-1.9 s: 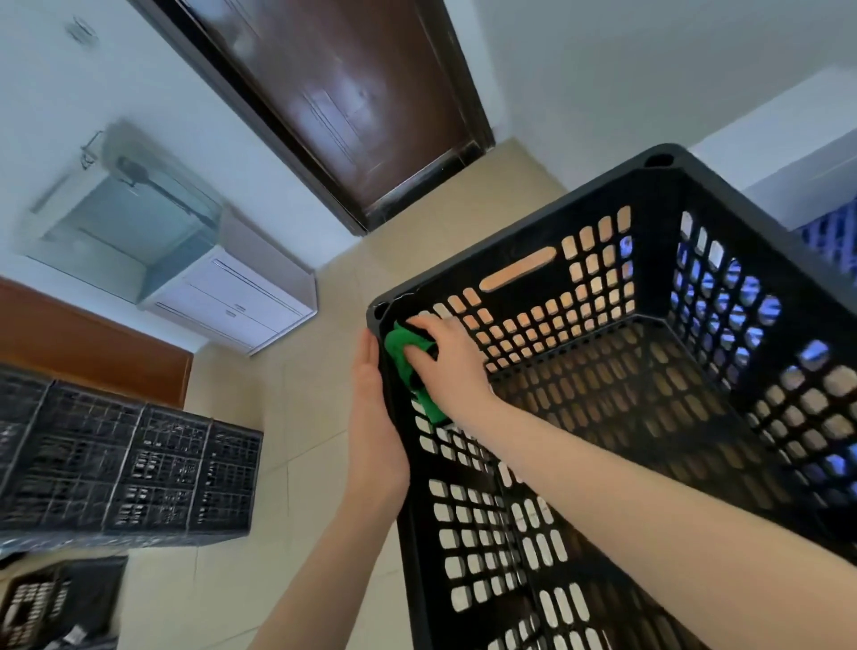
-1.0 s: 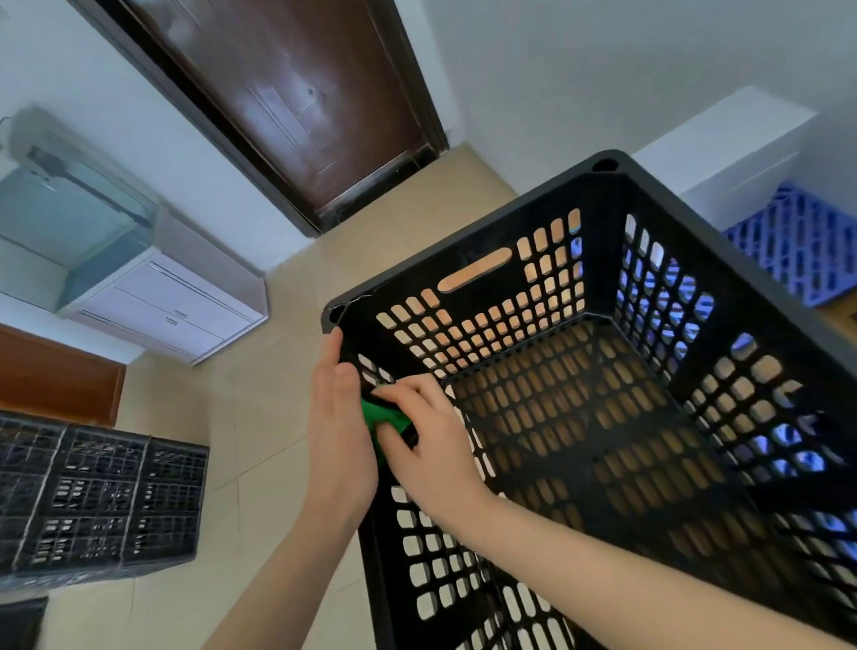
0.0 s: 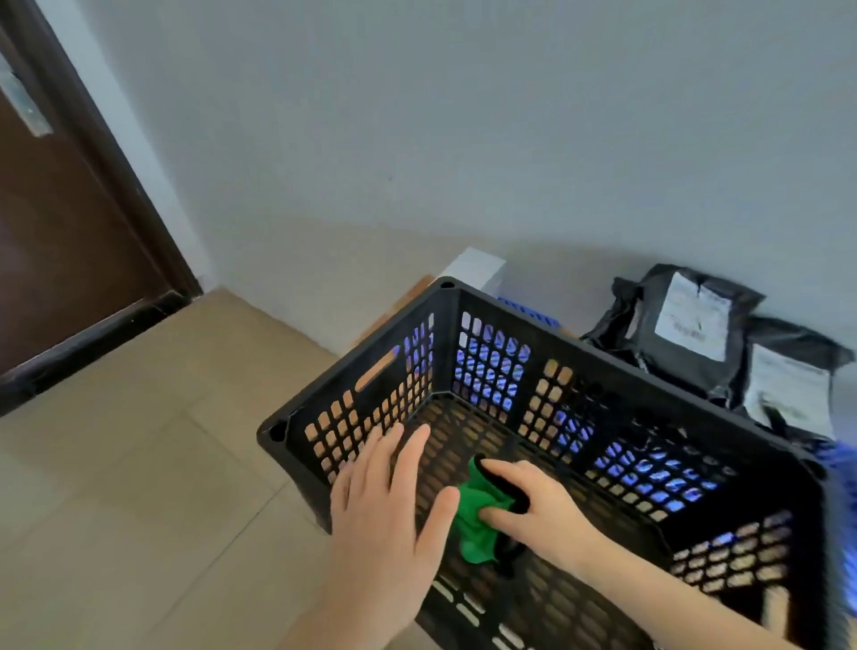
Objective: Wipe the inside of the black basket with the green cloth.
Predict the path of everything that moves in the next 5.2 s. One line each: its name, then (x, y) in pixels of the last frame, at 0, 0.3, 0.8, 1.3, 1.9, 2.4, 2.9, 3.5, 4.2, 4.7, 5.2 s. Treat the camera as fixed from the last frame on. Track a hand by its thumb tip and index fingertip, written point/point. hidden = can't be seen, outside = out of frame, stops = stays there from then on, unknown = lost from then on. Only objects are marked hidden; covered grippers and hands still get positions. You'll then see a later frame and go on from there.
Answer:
green cloth with black trim: (482, 516) (489, 488) (460, 442) (455, 406) (449, 420) (450, 400) (412, 435) (384, 480) (376, 486) (446, 412) (425, 472)
left hand: (444, 483)/(421, 420) (413, 399)/(413, 353) (429, 344)/(446, 314) (423, 357)/(440, 320) (423, 352)/(445, 309) (417, 355)/(445, 311) (417, 351)/(438, 315) (419, 342)/(438, 314) (423, 332)/(440, 305) (459, 315)/(477, 286) (457, 309)/(481, 283)
right hand: (477, 509)/(476, 455) (483, 473)/(492, 425) (457, 435)/(478, 393) (443, 417)/(461, 393) (444, 429)/(442, 408) (453, 409)/(451, 394) (418, 453)/(409, 430) (386, 504)/(372, 488) (371, 514)/(359, 495) (454, 430)/(452, 403) (418, 508)/(407, 476)

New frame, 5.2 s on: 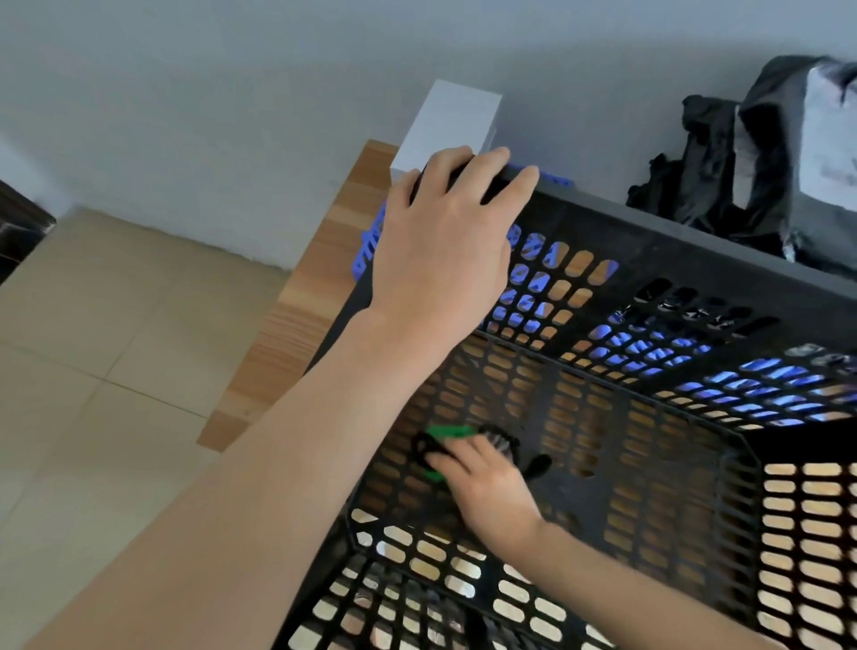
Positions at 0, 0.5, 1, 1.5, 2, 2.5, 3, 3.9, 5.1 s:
green cloth with black trim: (453, 448) (474, 346) (447, 508) (505, 368) (470, 545) (500, 393) (488, 431) (544, 381) (521, 488)
left hand: (486, 219)/(523, 154) (488, 223)/(523, 155) (491, 223)/(525, 157) (496, 248)/(565, 174) (504, 259)/(570, 180) (520, 256)/(569, 181) stops
right hand: (456, 495)/(431, 462) (491, 363)/(480, 333) (453, 573)/(422, 556) (502, 383)/(500, 346) (487, 579)/(455, 571) (502, 428)/(487, 400) (510, 463)/(487, 435) (560, 411)/(544, 381) (534, 530)/(508, 509)

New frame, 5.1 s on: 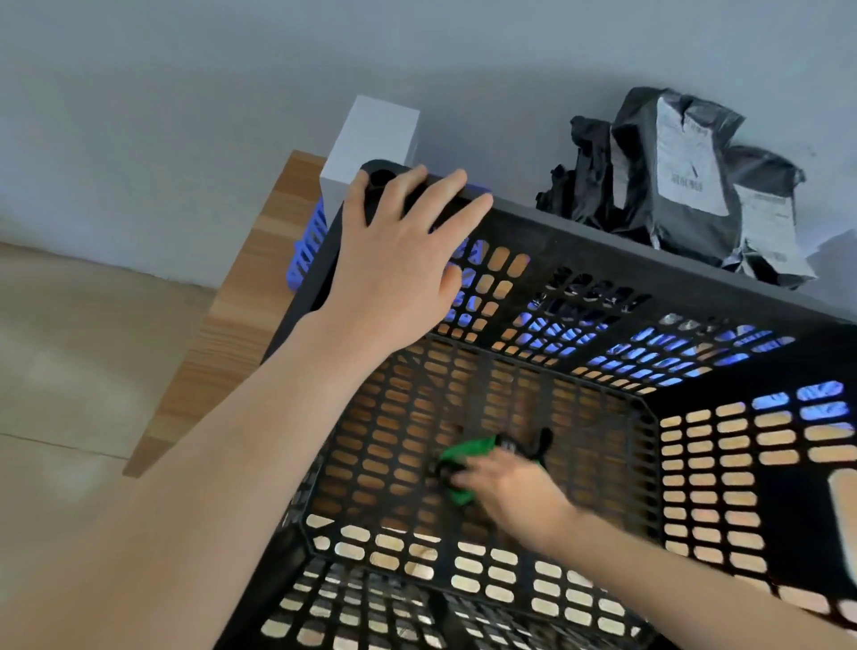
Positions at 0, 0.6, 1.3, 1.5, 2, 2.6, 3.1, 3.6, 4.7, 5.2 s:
green cloth with black trim: (466, 468) (505, 362) (480, 531) (497, 373) (497, 522) (539, 417) (502, 478) (530, 451) (500, 548) (553, 386)
left hand: (451, 255)/(481, 186) (476, 273)/(515, 215) (463, 281)/(496, 231) (467, 278)/(503, 226) (475, 286)/(510, 226) (476, 295)/(512, 238) (475, 301)/(515, 237) (475, 300)/(514, 235) (486, 310)/(528, 235) (557, 321)/(616, 256)
right hand: (481, 504)/(457, 489) (524, 382)/(509, 355) (500, 562)/(478, 564) (519, 405)/(500, 377) (514, 555)/(497, 572) (545, 470)/(523, 440) (533, 505)/(505, 481) (552, 492)/(527, 473) (513, 560)/(480, 553) (572, 397)/(550, 373)

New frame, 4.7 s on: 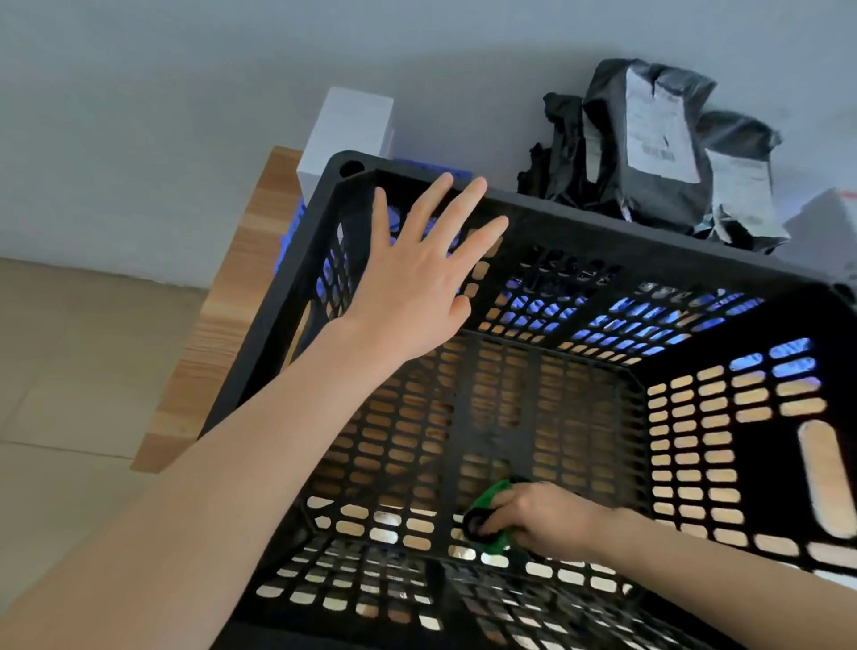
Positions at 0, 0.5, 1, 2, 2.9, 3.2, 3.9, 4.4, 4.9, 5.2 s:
green cloth with black trim: (493, 516) (539, 361) (550, 528) (609, 421) (557, 551) (580, 497) (587, 496) (610, 424) (577, 455) (579, 574)
left hand: (461, 289)/(496, 212) (530, 295)/(582, 227) (524, 309)/(575, 237) (602, 298)/(673, 276) (611, 303)/(669, 277) (610, 295)/(662, 277) (613, 290)/(654, 276) (612, 299)/(662, 277) (614, 293)/(643, 279) (613, 299)/(653, 281)
right hand: (505, 526)/(474, 523) (558, 370)/(536, 349) (568, 534)/(534, 531) (628, 437)/(605, 399) (573, 545)/(550, 532) (587, 486)/(565, 462) (605, 507)/(574, 483) (627, 424)/(613, 394) (599, 468)/(577, 444) (605, 569)/(575, 553)

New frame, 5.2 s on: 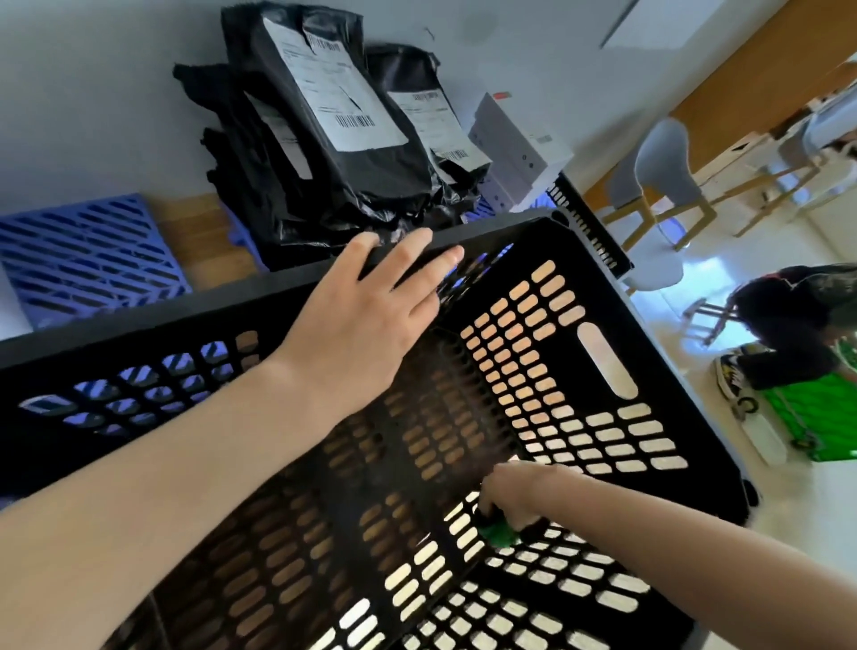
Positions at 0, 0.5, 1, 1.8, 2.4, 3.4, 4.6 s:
green cloth with black trim: (498, 528) (401, 394) (468, 497) (520, 521) (446, 343) (435, 351) (428, 361)
left hand: (409, 324)/(431, 282) (411, 322)/(432, 281) (411, 323)/(432, 282) (411, 328)/(423, 286) (412, 325)/(419, 292) (415, 329)/(410, 303) (414, 330)/(407, 305)
right hand: (512, 510)/(485, 511) (406, 398)/(386, 372) (482, 484)/(449, 470) (522, 505)/(518, 499) (452, 362)/(444, 339) (437, 365)/(434, 334) (430, 372)/(430, 339)

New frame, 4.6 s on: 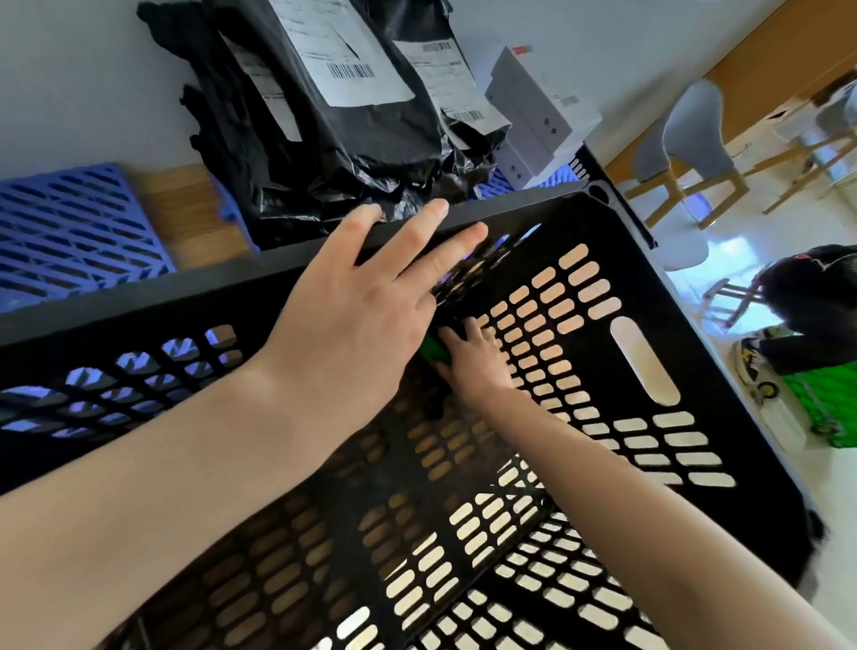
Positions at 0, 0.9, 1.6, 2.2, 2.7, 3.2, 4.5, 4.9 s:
green cloth with black trim: (435, 350) (457, 357) (507, 488) (425, 547) (363, 450) (364, 487) hidden hidden
left hand: (419, 323)/(411, 292) (415, 328)/(405, 301) (414, 329)/(406, 304) (413, 329)/(401, 307) (415, 332)/(409, 299) (418, 343)/(447, 326) unknown
right hand: (438, 362)/(438, 326) (474, 357)/(454, 329) (513, 487)/(489, 459) (439, 545)/(406, 520) (374, 455)/(359, 410) (375, 497)/(340, 428) unknown

